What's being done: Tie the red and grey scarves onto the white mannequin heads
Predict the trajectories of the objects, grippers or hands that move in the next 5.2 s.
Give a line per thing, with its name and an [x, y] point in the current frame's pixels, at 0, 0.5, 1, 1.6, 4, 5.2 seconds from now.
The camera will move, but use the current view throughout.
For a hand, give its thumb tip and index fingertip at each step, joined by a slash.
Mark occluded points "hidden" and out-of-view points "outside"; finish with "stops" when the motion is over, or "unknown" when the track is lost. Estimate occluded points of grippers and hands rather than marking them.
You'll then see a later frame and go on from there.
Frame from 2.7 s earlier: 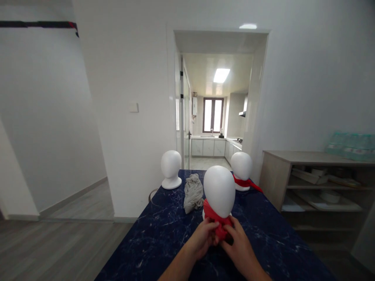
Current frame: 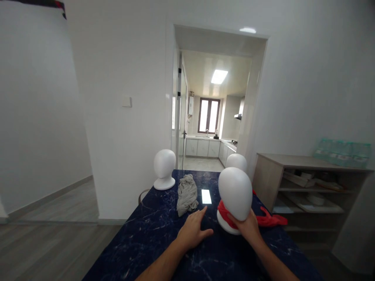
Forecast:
white mannequin head: [165, 169] [165, 169] [165, 169] [165, 169] [215, 204] [213, 201]
left hand: [212, 234]/[206, 207] [209, 230]/[208, 219] [208, 229]/[208, 219] [176, 195]/[175, 194] [209, 231]/[207, 209] [186, 212]/[185, 202]

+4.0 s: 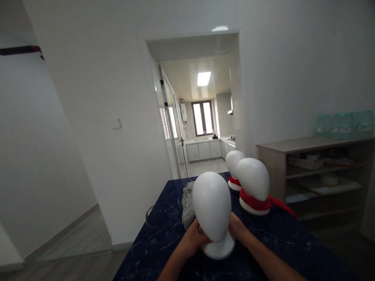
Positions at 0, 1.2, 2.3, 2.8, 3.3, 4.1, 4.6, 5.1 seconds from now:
grey scarf: [188, 205] [187, 203] [170, 231] [173, 243] [176, 260] outside [173, 278] outside
left hand: [216, 241]/[212, 216] [192, 224]/[190, 212] [145, 259]/[143, 265] unknown
right hand: [222, 210]/[215, 218] [229, 203]/[220, 211] [236, 199]/[234, 204] unknown

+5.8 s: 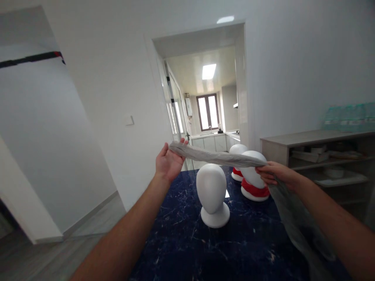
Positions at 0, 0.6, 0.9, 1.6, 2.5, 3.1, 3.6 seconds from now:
grey scarf: [234, 159] [236, 190] [233, 212] [231, 219] [226, 216] [222, 219] [221, 220]
left hand: [167, 143]/[177, 140] [179, 166]/[184, 162] [175, 193]/[179, 186] [222, 224]/[230, 220] [224, 220]/[224, 211] [221, 220]/[223, 215] [221, 219]/[221, 212]
right hand: [257, 169]/[258, 173] [233, 171]/[235, 175] [233, 200]/[232, 201] [229, 205]/[228, 208] [215, 221]/[218, 223] [224, 220]/[222, 213] [230, 217]/[224, 215]

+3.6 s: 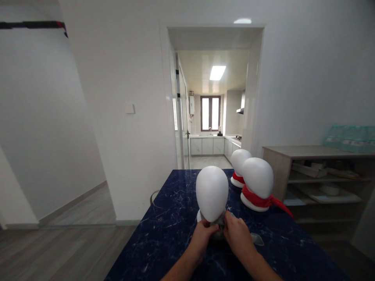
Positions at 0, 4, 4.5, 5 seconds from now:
white mannequin head: [212, 198] [261, 218] [369, 208] [293, 216]
grey scarf: [220, 228] [254, 239] [332, 227] [280, 234]
left hand: [221, 227]/[221, 220] [212, 223]/[214, 210] [213, 222]/[215, 215] [212, 221]/[214, 217]
right hand: [229, 226]/[223, 223] [261, 243]/[263, 225] [343, 225]/[358, 212] [289, 234]/[295, 223]

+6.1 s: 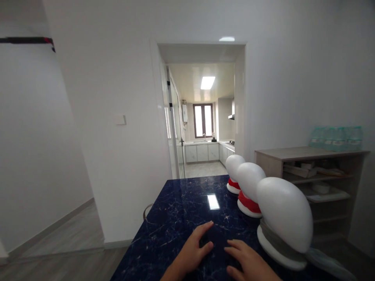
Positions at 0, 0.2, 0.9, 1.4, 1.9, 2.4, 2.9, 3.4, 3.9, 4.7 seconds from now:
white mannequin head: [284, 221] [284, 221] [284, 221] [284, 221] [284, 221] [284, 221] [284, 221] [282, 221] [238, 205] [200, 193]
grey scarf: [280, 245] [280, 245] [280, 245] [280, 245] [280, 245] [280, 245] [280, 245] [280, 245] [237, 229] [218, 221]
left hand: [213, 244]/[212, 223] [216, 253]/[216, 225] [221, 257]/[222, 239] [221, 257]/[222, 239] [221, 256]/[222, 239] [219, 256]/[221, 239] [203, 230]/[206, 222] [206, 234]/[209, 227] [194, 223]/[195, 215] [195, 235]/[196, 217]
right hand: [224, 265]/[218, 244] [203, 255]/[196, 233] [192, 255]/[189, 241] [190, 254]/[186, 239] [197, 253]/[185, 238] [195, 254]/[189, 238] [209, 242]/[202, 238] [271, 198]/[285, 180] [230, 189]/[242, 167] [210, 183]/[213, 176]

